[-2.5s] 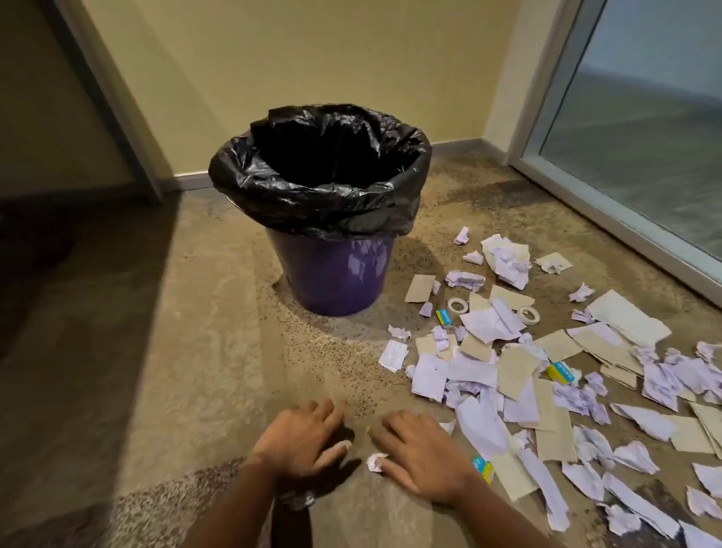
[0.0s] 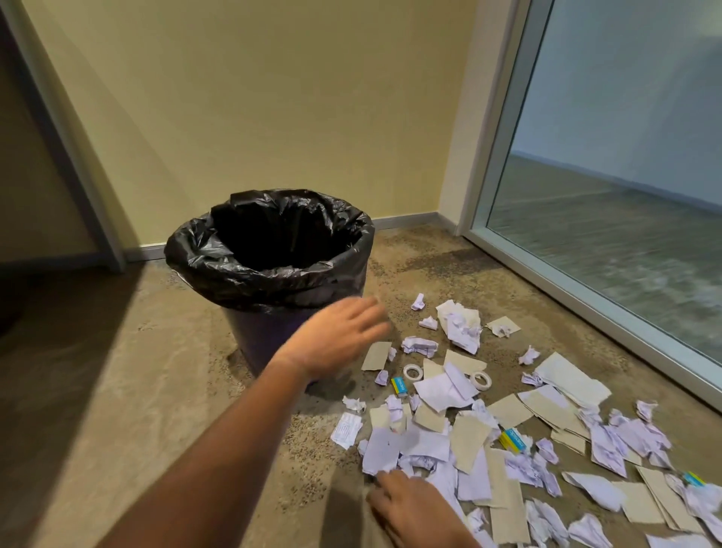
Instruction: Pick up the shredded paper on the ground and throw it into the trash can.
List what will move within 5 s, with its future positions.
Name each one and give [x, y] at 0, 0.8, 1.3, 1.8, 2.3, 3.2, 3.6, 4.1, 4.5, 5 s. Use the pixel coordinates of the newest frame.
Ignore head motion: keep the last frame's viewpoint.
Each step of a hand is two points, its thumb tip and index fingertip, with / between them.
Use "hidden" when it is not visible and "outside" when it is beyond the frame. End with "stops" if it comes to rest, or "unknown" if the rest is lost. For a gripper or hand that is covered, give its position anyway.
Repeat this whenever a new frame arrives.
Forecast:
crumpled white paper wad: hidden [418, 442] [436, 405] [338, 190] hidden hidden hidden hidden hidden hidden
beige cardboard piece: [380, 418] [380, 418] [380, 418] [380, 418] [380, 418] [396, 418] [397, 401] [337, 198] hidden hidden
white paper and cardboard handful: hidden hidden hidden hidden hidden [417, 440] [451, 433] [418, 347] [313, 203] hidden
left hand: [356, 342]/[379, 324] [384, 458]/[369, 431] [376, 316]/[388, 300] [272, 234]/[250, 207] [352, 434]/[359, 381] [386, 439]/[389, 402] [377, 407]/[382, 394] [318, 213]/[317, 199] [288, 290]/[293, 257] [322, 547]/[330, 493]
right hand: outside/[389, 525] [428, 469]/[412, 437] [440, 412]/[425, 394] [335, 196]/[335, 170] [356, 277]/[345, 255] [413, 452]/[418, 416] [443, 427]/[438, 415] [419, 337]/[423, 336] [318, 181]/[321, 181] [341, 286]/[344, 258]

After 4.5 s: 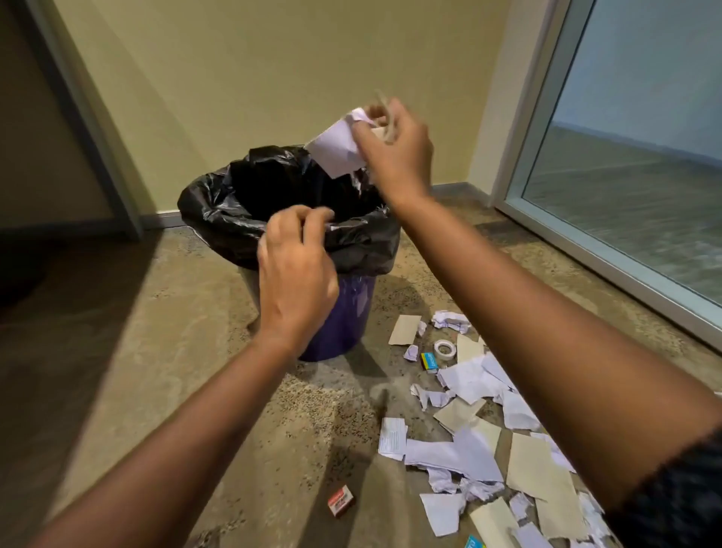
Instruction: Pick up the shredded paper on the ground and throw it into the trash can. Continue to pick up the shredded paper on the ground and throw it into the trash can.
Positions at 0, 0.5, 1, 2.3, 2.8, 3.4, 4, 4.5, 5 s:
white paper strip: [434, 454] [434, 454] [431, 455] [405, 174] hidden hidden hidden hidden hidden
handful of white paper scraps: [442, 512] [442, 512] [442, 512] [442, 512] [442, 512] [484, 516] [471, 407] [351, 173] hidden
long beige cardboard pieces: [530, 466] [530, 466] [530, 466] [530, 466] [530, 466] [530, 465] [502, 393] [455, 304] [312, 81]
left hand: [316, 247]/[322, 210] [351, 528]/[358, 472] [386, 438]/[396, 406] [391, 440]/[391, 429] [434, 462]/[411, 420] [468, 510]/[472, 476] [455, 401]/[461, 381] [345, 172]/[328, 142] [324, 250]/[305, 203]
right hand: [355, 114]/[357, 115] [377, 245]/[381, 212] [419, 528]/[421, 438] [417, 172]/[393, 166] [400, 237]/[372, 204] [485, 520]/[509, 457] [494, 429]/[484, 411] [446, 335]/[433, 317] [325, 138]/[309, 123]

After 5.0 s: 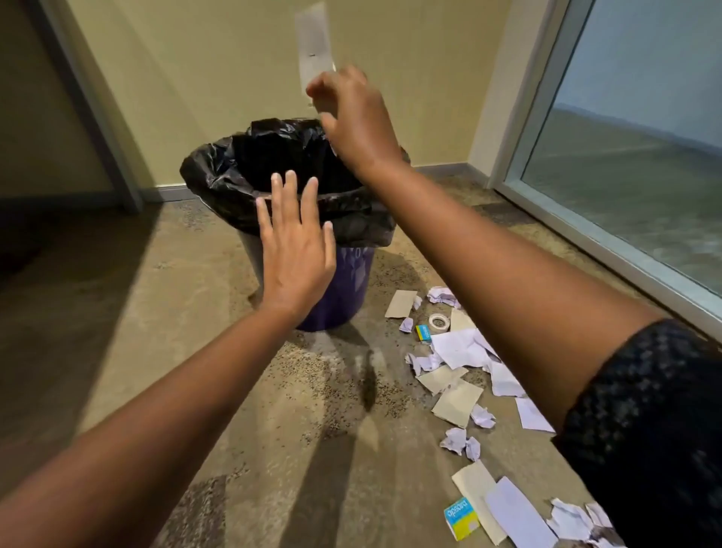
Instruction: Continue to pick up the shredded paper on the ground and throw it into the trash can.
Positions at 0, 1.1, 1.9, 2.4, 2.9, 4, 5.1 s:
blue-yellow box with cardboard and paper: [461, 517] [461, 517] [479, 523] [476, 445] [407, 163] hidden hidden
long white paper piece: [519, 513] [519, 513] [515, 508] [538, 458] [508, 416] [328, 175] hidden
small crumpled paper scraps: hidden hidden hidden hidden hidden [480, 427] [511, 436]
left hand: [325, 217]/[306, 172] [459, 532]/[467, 433] [495, 516]/[481, 446] [477, 435]/[478, 430] [406, 153]/[405, 147] [327, 175]/[302, 155] [508, 443]/[482, 395]
right hand: [327, 107]/[311, 91] [544, 509]/[576, 472] [492, 533]/[511, 463] [516, 452]/[525, 432] [485, 410]/[493, 393] [331, 130]/[328, 136] [644, 506]/[678, 521]

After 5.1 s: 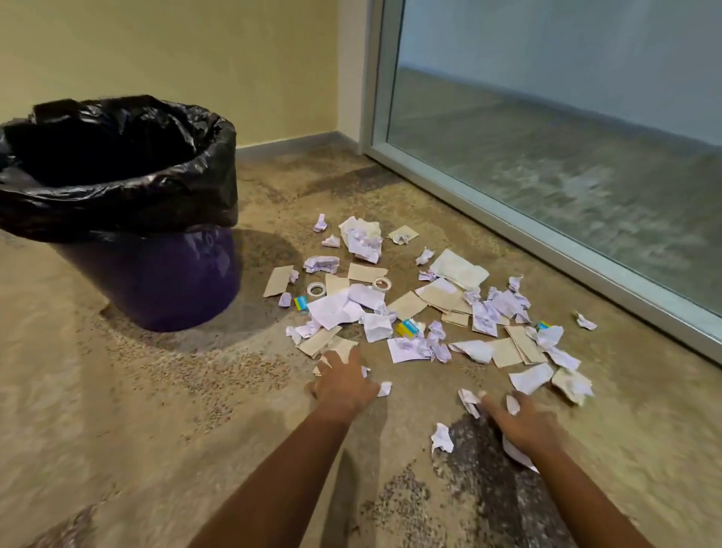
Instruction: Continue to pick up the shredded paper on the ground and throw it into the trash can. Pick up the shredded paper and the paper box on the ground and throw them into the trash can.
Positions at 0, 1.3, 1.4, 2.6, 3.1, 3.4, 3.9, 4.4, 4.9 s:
small crumpled paper scraps: [367, 373] [385, 441] [386, 431] [294, 255] [167, 202] [93, 172] hidden hidden hidden
bunch of crumpled white paper: [519, 450] [454, 397] [417, 422] [375, 322] [126, 98] [106, 111] hidden hidden hidden
left hand: [378, 379]/[356, 345] [402, 405]/[392, 381] [416, 439]/[402, 394] [300, 293]/[339, 263] [78, 104]/[101, 84] [114, 135]/[108, 124] [269, 142]/[268, 91] [346, 318]/[319, 282] [349, 369]/[321, 324]
right hand: [479, 394]/[507, 397] [429, 391]/[437, 388] [405, 412]/[419, 394] [382, 343]/[378, 324] [187, 142]/[168, 111] [126, 126]/[138, 103] [299, 163]/[283, 145] [386, 321]/[401, 297] [399, 357]/[391, 328]

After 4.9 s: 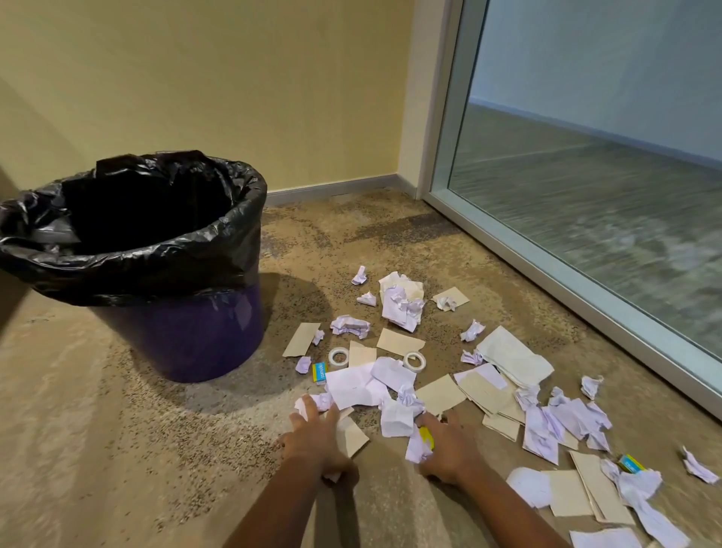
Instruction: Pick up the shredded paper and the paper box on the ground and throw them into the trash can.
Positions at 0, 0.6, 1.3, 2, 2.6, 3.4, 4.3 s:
stacked beige cardboard scraps: [349, 437] [338, 397] [242, 227] hidden hidden hidden hidden
yellow-blue box with white paper: [425, 437] [417, 403] [315, 215] hidden hidden hidden hidden
bundle of cardboard and crumpled paper: hidden hidden hidden hidden [604, 494] [604, 494] [559, 459]
left hand: [356, 470]/[336, 401] [321, 406]/[330, 383] [243, 219]/[242, 197] [157, 197]/[108, 159] [399, 367]/[393, 326] [576, 531]/[531, 466] [566, 511]/[520, 462]
right hand: [419, 466]/[417, 421] [431, 420]/[414, 382] [306, 231]/[311, 195] [189, 199]/[190, 157] [439, 376]/[432, 353] [620, 498]/[676, 506] [551, 479]/[564, 457]

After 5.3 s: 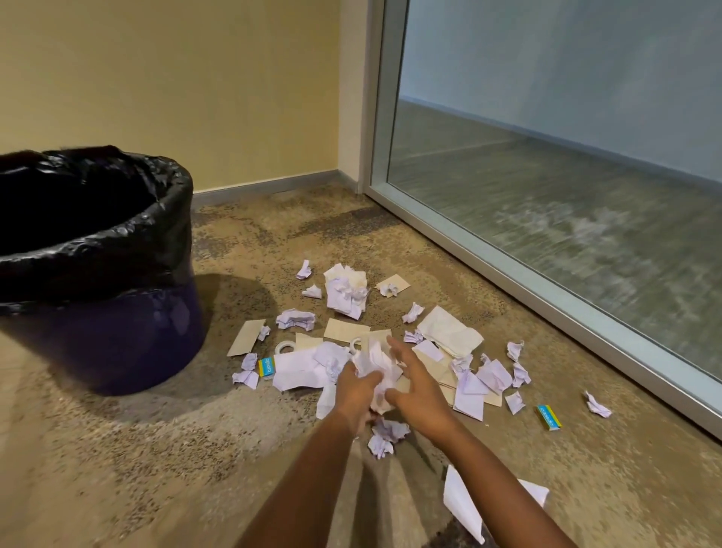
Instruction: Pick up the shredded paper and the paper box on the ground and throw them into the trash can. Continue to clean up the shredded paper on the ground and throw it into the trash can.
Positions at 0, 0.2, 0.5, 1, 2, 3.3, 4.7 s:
bundle of cardboard and crumpled paper: [376, 365] [355, 349] [312, 273] [100, 140] hidden hidden hidden
large handful of white paper: [464, 502] [464, 502] [464, 502] [464, 502] [464, 502] [484, 371] [392, 397]
left hand: [380, 373]/[370, 360] [353, 349]/[340, 338] [309, 282]/[304, 273] [79, 137]/[61, 126] [347, 401]/[341, 360] [423, 406]/[416, 388] [402, 383]/[403, 371]
right hand: [388, 391]/[384, 335] [406, 370]/[405, 331] [383, 433]/[386, 406] [385, 435]/[387, 438] [466, 465]/[494, 442] [472, 376]/[487, 360] [382, 401]/[396, 346]

